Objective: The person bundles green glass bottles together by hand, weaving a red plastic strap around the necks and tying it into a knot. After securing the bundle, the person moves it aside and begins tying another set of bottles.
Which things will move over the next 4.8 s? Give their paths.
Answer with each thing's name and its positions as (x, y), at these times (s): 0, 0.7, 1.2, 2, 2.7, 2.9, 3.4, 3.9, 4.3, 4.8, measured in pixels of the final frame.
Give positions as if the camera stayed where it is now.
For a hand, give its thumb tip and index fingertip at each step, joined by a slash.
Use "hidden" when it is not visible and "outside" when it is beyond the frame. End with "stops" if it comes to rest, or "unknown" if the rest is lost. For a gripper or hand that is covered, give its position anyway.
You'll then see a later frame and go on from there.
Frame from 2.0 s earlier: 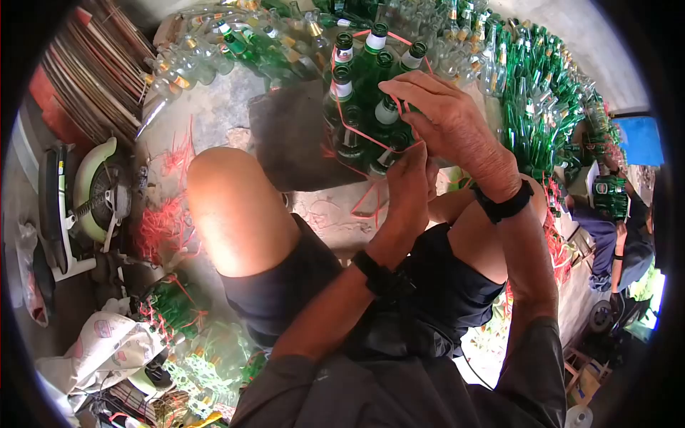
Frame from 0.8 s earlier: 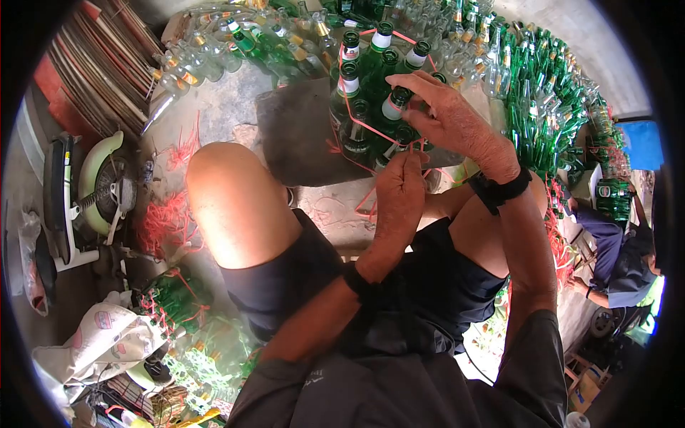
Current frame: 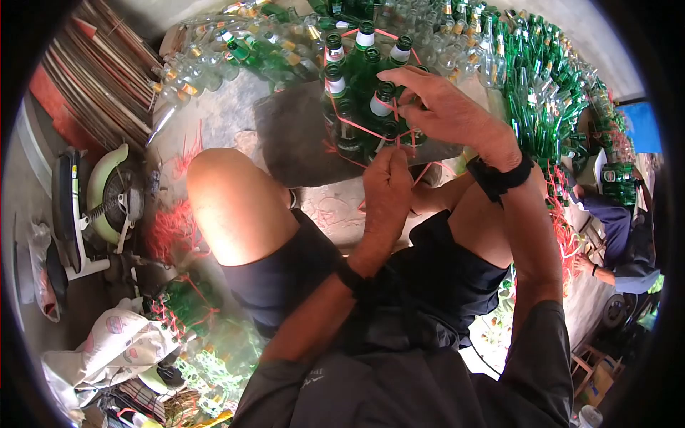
red plastic strap: (390, 139) (395, 134) (395, 134) (399, 117) (383, 128) (381, 132) (380, 127) (375, 133) stops
left hand: (401, 151)/(413, 155) (401, 147)/(408, 153) (401, 148)/(402, 151) (385, 104)/(377, 112) (368, 110)/(362, 116) (365, 117)/(362, 120) (364, 128)/(364, 121) (362, 144)/(364, 137) (365, 142)/(366, 136) (368, 136)/(370, 132)
right hand: (401, 109)/(388, 78) (411, 126)/(389, 82) (408, 123)/(387, 84) (406, 124)/(383, 85) (399, 117)/(384, 83) (400, 116)/(384, 82) (405, 113)/(386, 82) (407, 117)/(384, 82) (408, 121)/(382, 83) (399, 110)/(381, 108)

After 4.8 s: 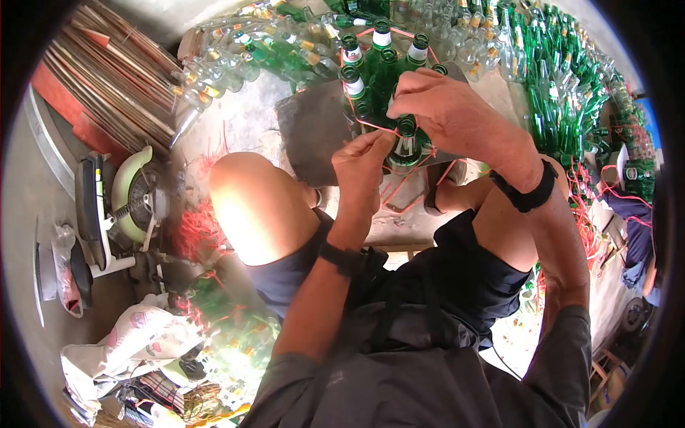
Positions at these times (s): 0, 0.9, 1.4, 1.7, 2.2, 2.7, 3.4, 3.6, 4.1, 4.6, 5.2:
red plastic strap: (392, 131) (383, 127) (387, 126) (391, 123) (395, 120) (398, 120) (399, 122) (399, 123) (391, 124) (380, 121) (372, 121)
left hand: (389, 136)/(391, 133) (383, 125)/(388, 149) (387, 124)/(392, 147) (389, 124)/(393, 137) (391, 126)/(394, 141) (391, 129)/(401, 128) (392, 127)/(402, 126) (392, 128)/(401, 126) (379, 132)/(389, 133) (371, 127)/(374, 134) (360, 129)/(362, 133)
right hand: (419, 110)/(400, 109) (419, 126)/(394, 122) (416, 107)/(408, 107) (425, 102)/(425, 104) (426, 90)/(437, 82) (423, 79)/(417, 71) (404, 71)/(405, 75) (408, 74)/(408, 83) (412, 79)/(409, 77) (399, 117)/(409, 100) (395, 120)/(400, 83)

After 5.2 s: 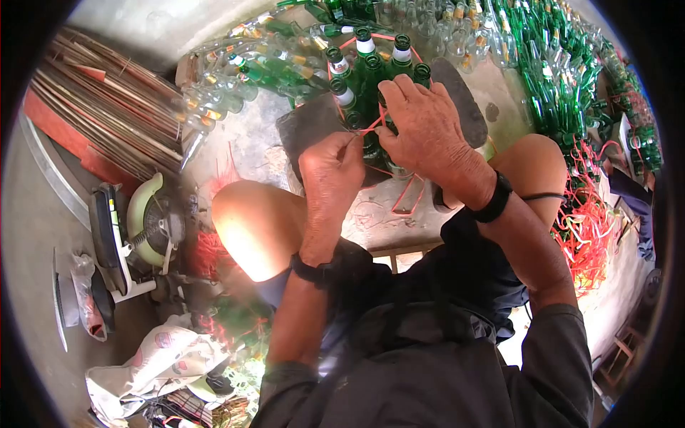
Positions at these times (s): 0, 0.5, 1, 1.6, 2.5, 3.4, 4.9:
bundle of green glass bottles: (375, 103) (380, 101) (377, 97) (384, 93) (383, 100) (380, 104) (374, 104)
red plastic strap: (366, 129) (372, 124) (367, 122) (365, 127) (371, 125) (368, 126) (386, 134)
left hand: (355, 138)/(358, 142) (355, 119)/(352, 124) (355, 101)/(358, 101) (340, 113)/(342, 108) (344, 120)/(343, 117) (346, 121)/(346, 119) (386, 139)/(392, 133)
right hand: (388, 126)/(387, 89) (391, 120)/(392, 104) (392, 119)/(390, 106) (388, 125)/(390, 98) (427, 125)/(431, 103) (427, 121)/(432, 102) (433, 75)/(407, 64)

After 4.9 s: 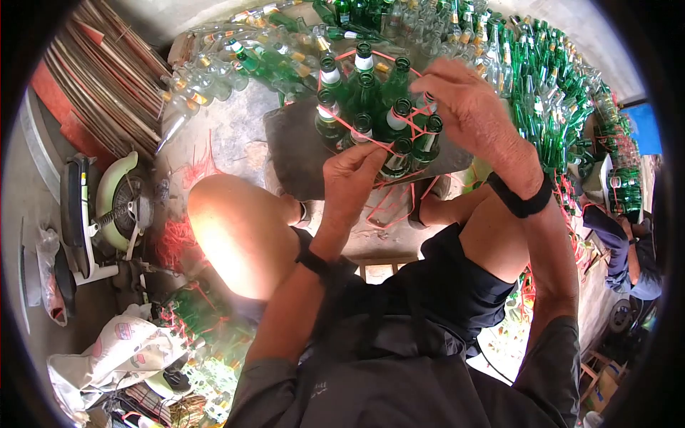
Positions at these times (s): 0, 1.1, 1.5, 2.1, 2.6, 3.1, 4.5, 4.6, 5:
red plastic strap: (383, 146) (374, 139) (377, 137) (389, 137) (391, 136) (392, 138) (377, 136) stops
left hand: (383, 151)/(389, 145) (374, 139)/(377, 152) (375, 139)/(377, 157) (385, 138)/(386, 150) (382, 142)/(390, 140) (383, 142)/(392, 140) (367, 137)/(365, 140) (363, 135)/(363, 138) (364, 132)/(357, 138)
right hand: (442, 97)/(421, 81) (411, 136)/(379, 143) (409, 135)/(392, 132) (420, 113)/(425, 108) (426, 94)/(427, 85) (409, 87)/(413, 82) (395, 145)/(415, 118) (396, 143)/(415, 119) (392, 144)/(411, 114)

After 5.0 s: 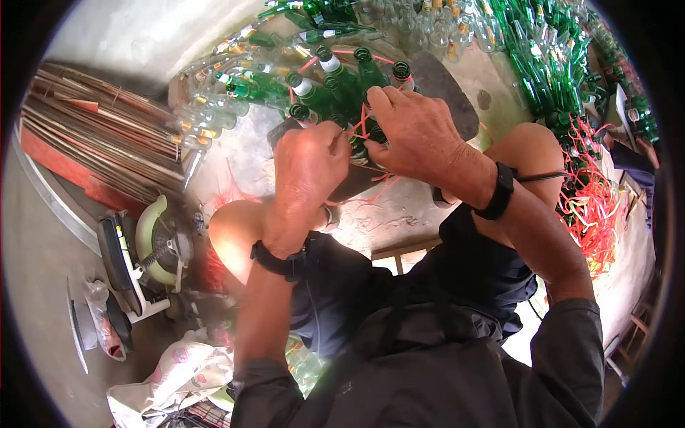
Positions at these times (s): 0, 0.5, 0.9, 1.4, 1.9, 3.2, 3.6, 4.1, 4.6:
red plastic strap: (355, 129) (358, 123) (356, 123) (355, 127) (354, 128) (361, 126) (375, 116) (372, 121) (357, 141)
left hand: (341, 135)/(337, 142) (339, 119)/(334, 126) (342, 103)/(344, 102) (331, 109)/(332, 108) (323, 118)/(319, 119) (327, 129)/(333, 126) (359, 134)/(365, 133) (357, 141)/(358, 131) (356, 156)/(359, 145)
right hand: (372, 137)/(380, 103) (367, 126)/(377, 109) (374, 124)/(376, 110) (375, 121)/(377, 111) (375, 125)/(379, 112) (406, 100)/(397, 81) (398, 71)/(386, 60) stops

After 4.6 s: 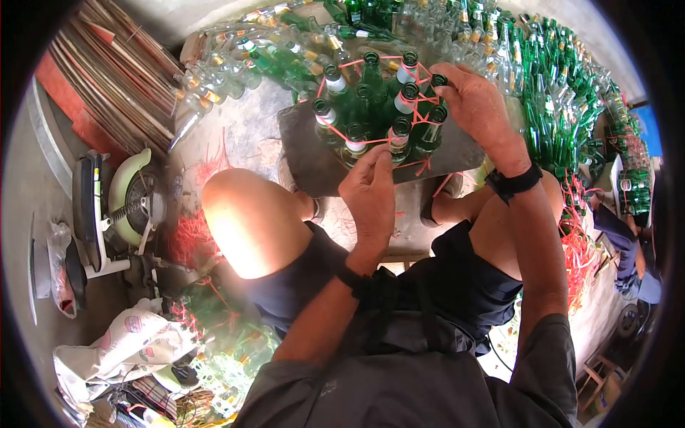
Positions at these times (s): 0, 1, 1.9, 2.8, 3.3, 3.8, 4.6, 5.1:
red plastic strap: (387, 139) (370, 141) (378, 136) stops
left hand: (384, 154)/(387, 144) (377, 139)/(384, 161) (379, 145)/(384, 170) (378, 143)/(390, 148) (380, 143)/(392, 147) (380, 142)/(394, 145) (385, 140)/(400, 139) (381, 147)/(394, 152)
right hand: (441, 89)/(435, 71) (400, 136)/(401, 141) (399, 121)/(389, 118) (402, 86)/(400, 79) (377, 74)/(384, 67) (376, 70)/(372, 70) (346, 74)/(355, 72) (373, 73)/(368, 85)

